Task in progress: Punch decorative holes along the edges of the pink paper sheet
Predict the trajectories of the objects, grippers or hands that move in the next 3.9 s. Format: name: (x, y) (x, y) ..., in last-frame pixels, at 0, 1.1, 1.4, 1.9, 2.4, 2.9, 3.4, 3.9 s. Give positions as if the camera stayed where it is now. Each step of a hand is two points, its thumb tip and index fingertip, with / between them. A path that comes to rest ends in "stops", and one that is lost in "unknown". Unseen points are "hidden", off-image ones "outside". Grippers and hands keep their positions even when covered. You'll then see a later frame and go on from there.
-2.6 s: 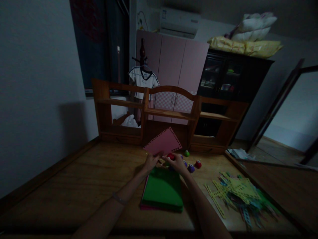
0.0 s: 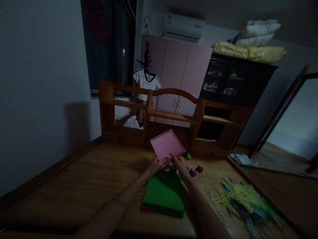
pink paper sheet: (167, 146) (165, 147) (164, 146) (164, 145) (162, 144) (163, 144) (161, 149) (173, 157)
left hand: (168, 159)/(169, 157) (162, 152)/(164, 153) (162, 152)/(164, 153) (162, 151)/(164, 152) (160, 151)/(162, 153) (160, 151)/(162, 155) (169, 168)/(169, 162) (169, 161)/(172, 156)
right hand: (172, 155)/(174, 163) (169, 157)/(171, 163) (170, 156)/(171, 162) (171, 155)/(171, 160) (177, 151)/(174, 155) stops

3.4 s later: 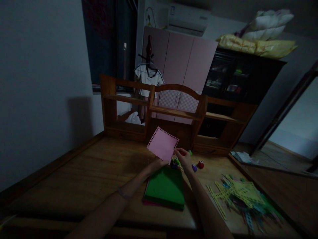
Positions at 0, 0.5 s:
pink paper sheet: (163, 145) (174, 153)
left hand: (170, 163)/(171, 157) (170, 157)/(174, 152)

